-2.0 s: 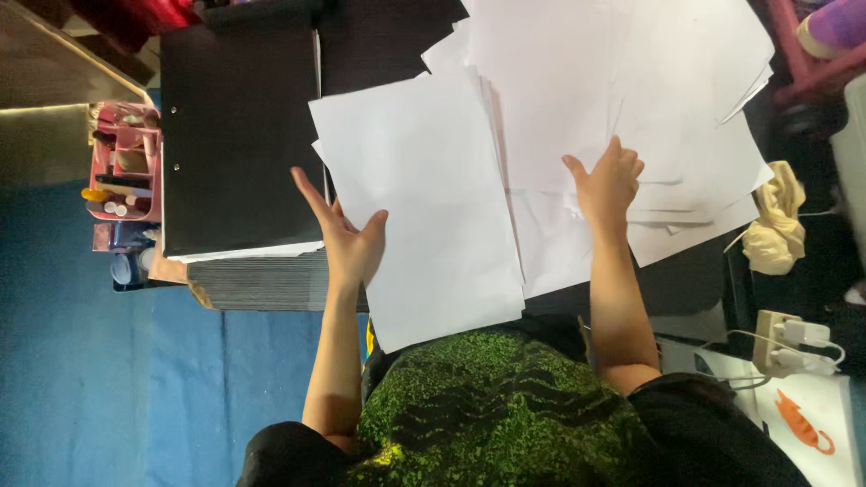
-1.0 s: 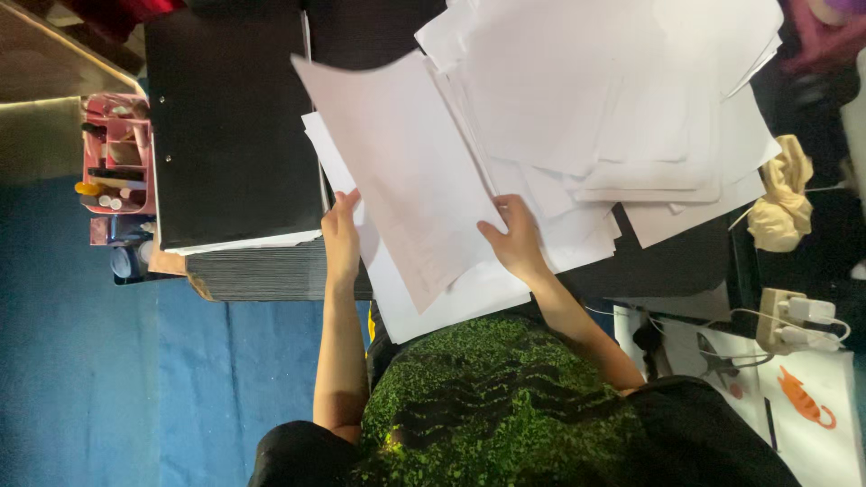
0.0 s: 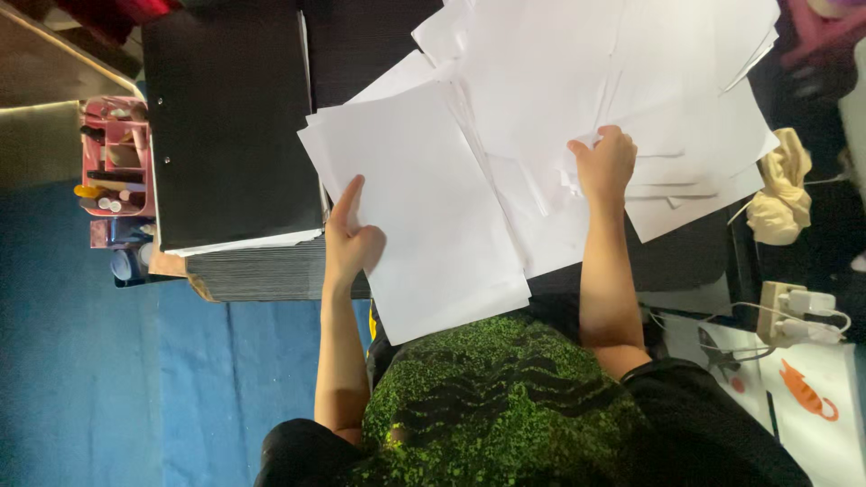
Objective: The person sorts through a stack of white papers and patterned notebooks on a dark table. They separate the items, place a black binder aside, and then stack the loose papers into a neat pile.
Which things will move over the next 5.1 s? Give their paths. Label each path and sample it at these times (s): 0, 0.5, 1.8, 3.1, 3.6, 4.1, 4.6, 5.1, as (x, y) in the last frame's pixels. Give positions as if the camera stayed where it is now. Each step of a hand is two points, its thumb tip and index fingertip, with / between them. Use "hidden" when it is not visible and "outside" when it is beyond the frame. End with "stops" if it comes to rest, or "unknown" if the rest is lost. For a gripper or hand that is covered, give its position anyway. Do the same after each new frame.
stack of white papers: (419, 210) (416, 215) (443, 223) (447, 176) (519, 153) (519, 169) (473, 132) (476, 130)
white paper sheet: (541, 74) (558, 80) (462, 181) hidden hidden hidden hidden hidden
left hand: (365, 232)/(360, 180) (368, 223)/(360, 182) (389, 201)/(379, 217) (390, 226)/(369, 189) (419, 193)/(357, 122) (404, 205)/(397, 196) (403, 199)/(395, 191) (416, 203)/(411, 200)
right hand: (570, 144)/(604, 133) (604, 133)/(617, 130) (553, 209)/(559, 210) (533, 198)/(549, 152) (578, 162)/(599, 120) (571, 167)/(594, 139) (537, 182)/(543, 168) (520, 195)/(535, 162)

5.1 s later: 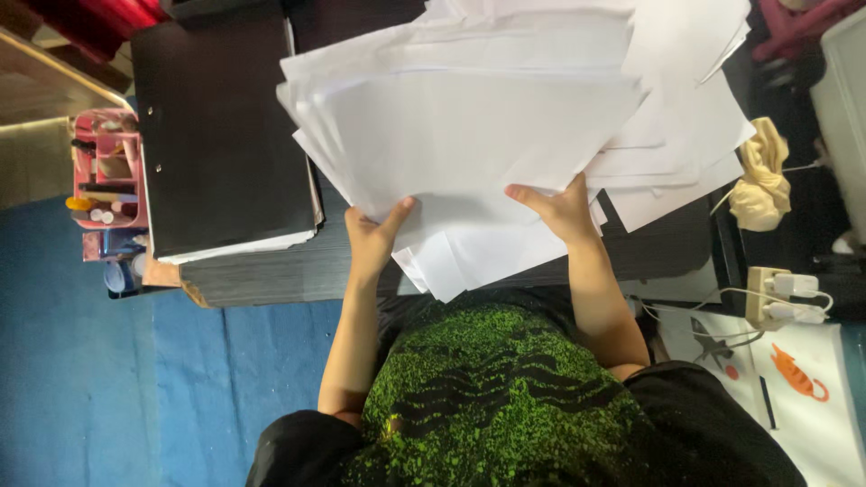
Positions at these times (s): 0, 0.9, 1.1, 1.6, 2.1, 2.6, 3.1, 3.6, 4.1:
stack of white papers: (467, 129) (427, 186) (420, 193) (421, 196) (424, 197) (420, 192) (425, 203) (417, 189) (419, 188)
white paper sheet: hidden (555, 55) (555, 55) (553, 55) (556, 57) (540, 88) (415, 169) hidden hidden
white paper sheet: hidden hidden hidden hidden hidden hidden hidden (567, 106) (603, 109)
left hand: (410, 203)/(406, 200) (392, 216)/(356, 180) (389, 220)/(388, 201) (388, 224)/(388, 205) (389, 228)/(391, 210) (387, 222)/(392, 209) (387, 213)/(392, 221) (385, 230)/(340, 183) (385, 235)/(390, 206)
right hand: (513, 190)/(526, 158) (570, 141)/(612, 129) (574, 140)/(610, 132) (575, 136)/(613, 124) (580, 136)/(611, 119) (600, 125)/(605, 94) (501, 215)/(505, 197) (623, 125)/(671, 120) (700, 136)/(721, 125)

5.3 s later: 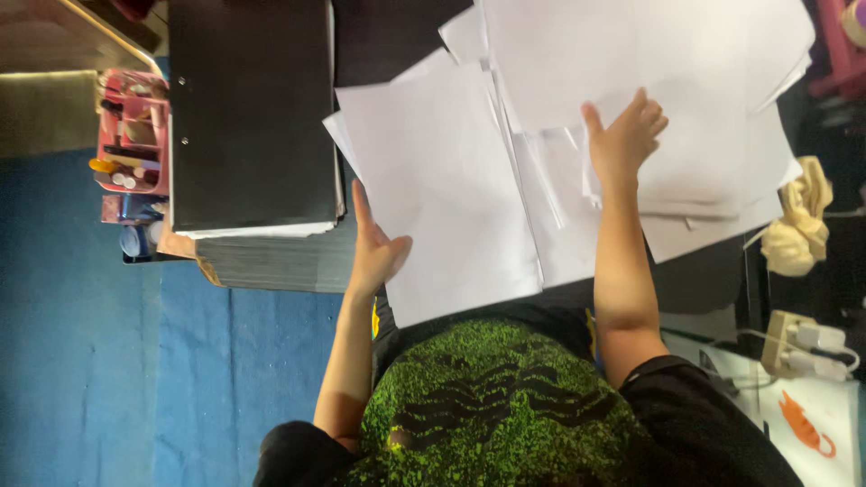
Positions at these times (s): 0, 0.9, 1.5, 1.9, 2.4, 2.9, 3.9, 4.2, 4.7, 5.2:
stack of white papers: (440, 193) (445, 200) (445, 195) (446, 200) (441, 204) (444, 198) (446, 199) (445, 172) (461, 162) (444, 193)
white paper sheet: (568, 57) (565, 57) (561, 64) (602, 68) (439, 170) hidden hidden hidden hidden hidden
white paper sheet: hidden hidden hidden hidden (660, 106) (669, 107) (448, 197) hidden hidden hidden
left hand: (403, 239)/(361, 180) (400, 222)/(401, 207) (397, 229)/(356, 181) (400, 232)/(410, 213) (373, 217)/(398, 216) (407, 236)/(366, 180) (383, 207)/(408, 208) (405, 224)/(408, 218) (415, 231)/(401, 216) (413, 213)/(408, 206)
right hand: (585, 113)/(637, 96) (594, 106)/(638, 94) (599, 102)/(638, 95) (670, 123)/(692, 106) (530, 229)/(536, 209) (689, 165)/(744, 164) (522, 221)/(528, 219) (540, 206)/(562, 168) (533, 214)/(536, 207) (675, 188)/(728, 184)

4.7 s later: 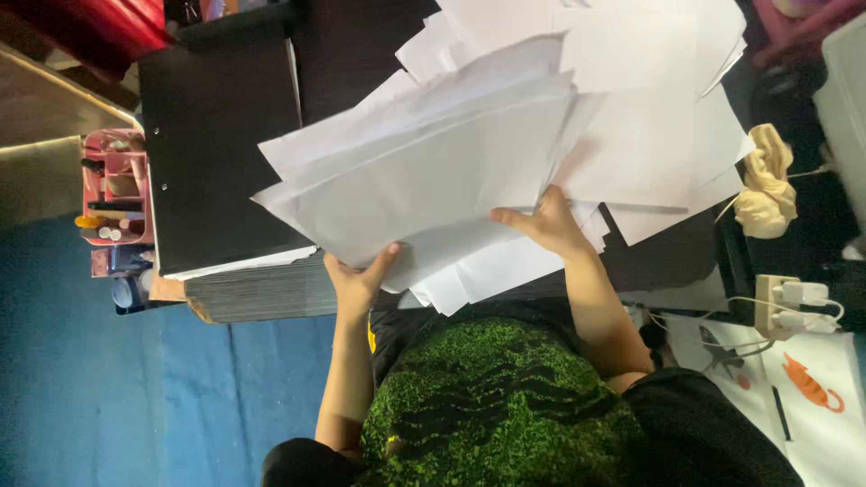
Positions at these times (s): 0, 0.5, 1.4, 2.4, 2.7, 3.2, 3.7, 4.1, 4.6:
stack of white papers: (426, 169) (416, 201) (416, 213) (385, 200) (389, 209) (399, 222) (426, 269) (420, 191) (345, 165)
white paper sheet: (629, 108) (622, 110) (411, 192) hidden hidden hidden hidden hidden hidden
white paper sheet: hidden hidden (569, 158) (545, 108) (509, 122) (396, 216) hidden hidden hidden
left hand: (390, 242)/(375, 228) (388, 224)/(384, 218) (371, 233)/(378, 223) (362, 235)/(316, 206) (370, 233)/(369, 214) (372, 239)/(371, 229) (351, 306)/(343, 291) (363, 251)/(320, 221) (346, 217)/(343, 209)
right hand: (502, 211)/(506, 203) (640, 169)/(689, 160) (513, 196)/(518, 179) (514, 180)/(525, 177) (475, 211)/(494, 211) (451, 231)/(444, 213) (468, 233)/(473, 172) (493, 219)/(500, 181) (513, 183)/(524, 162)

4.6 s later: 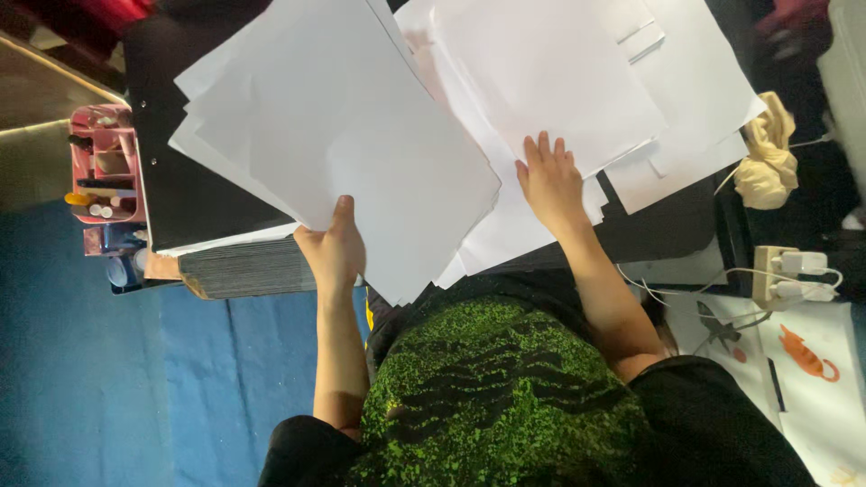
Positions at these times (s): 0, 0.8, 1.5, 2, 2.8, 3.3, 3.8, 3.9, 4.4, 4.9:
stack of white papers: (345, 142) (398, 198) (410, 201) (418, 166) (380, 124) (428, 199) (432, 202) (435, 201) (418, 199) (416, 199)
white printed paper sheet: (548, 74) (449, 164) (421, 195) hidden hidden hidden hidden hidden hidden hidden
white paper sheet: hidden (540, 17) (540, 17) (540, 17) (540, 17) outside (425, 197) hidden hidden hidden
left hand: (347, 197)/(344, 188) (357, 195)/(376, 190) (341, 212)/(322, 195) (354, 240)/(343, 212) (349, 200)/(354, 207) (377, 205)/(360, 184) (382, 211)/(381, 210) (378, 215)/(372, 212) (361, 219)/(371, 198) (356, 221)/(364, 201)
right hand: (520, 161)/(531, 138) (444, 212)/(439, 219) (476, 200)/(499, 169) (491, 190)/(509, 159) (527, 92)/(535, 63) (532, 108)/(533, 97) (488, 149)/(490, 132) (516, 122)/(527, 93) (517, 104)/(538, 77) (529, 87)/(532, 84)

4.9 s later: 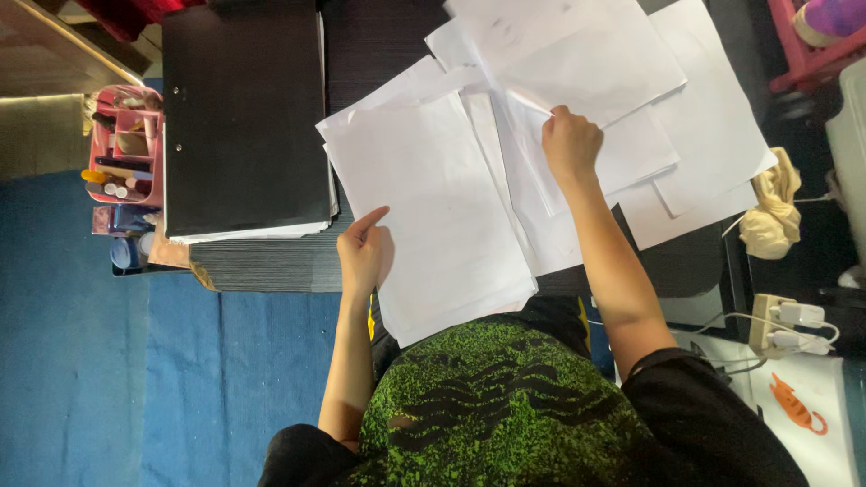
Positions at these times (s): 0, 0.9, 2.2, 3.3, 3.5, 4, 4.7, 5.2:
stack of white papers: (433, 214) (443, 221) (441, 206) (416, 197) (408, 200) (409, 200) (374, 203) (394, 205)
white sheet with handwriting: (568, 57) (432, 200) hidden hidden hidden hidden hidden hidden
white paper sheet: hidden (598, 72) (460, 202) hidden hidden hidden hidden hidden
white paper sheet: hidden hidden hidden (573, 98) (588, 94) (452, 212) hidden hidden
left hand: (373, 228)/(383, 210) (378, 233)/(338, 186) (396, 201)/(396, 212) (378, 212)/(370, 206) (363, 212)/(333, 196) (376, 212)/(366, 203) (330, 222)/(282, 198) (350, 221)/(357, 226)
right hand: (551, 119)/(554, 116) (568, 120)/(575, 121) (605, 149)/(606, 154) (530, 170)/(545, 152) (547, 169)/(556, 156) (437, 272)/(430, 258) (530, 218)/(540, 185) (549, 185)/(552, 168)

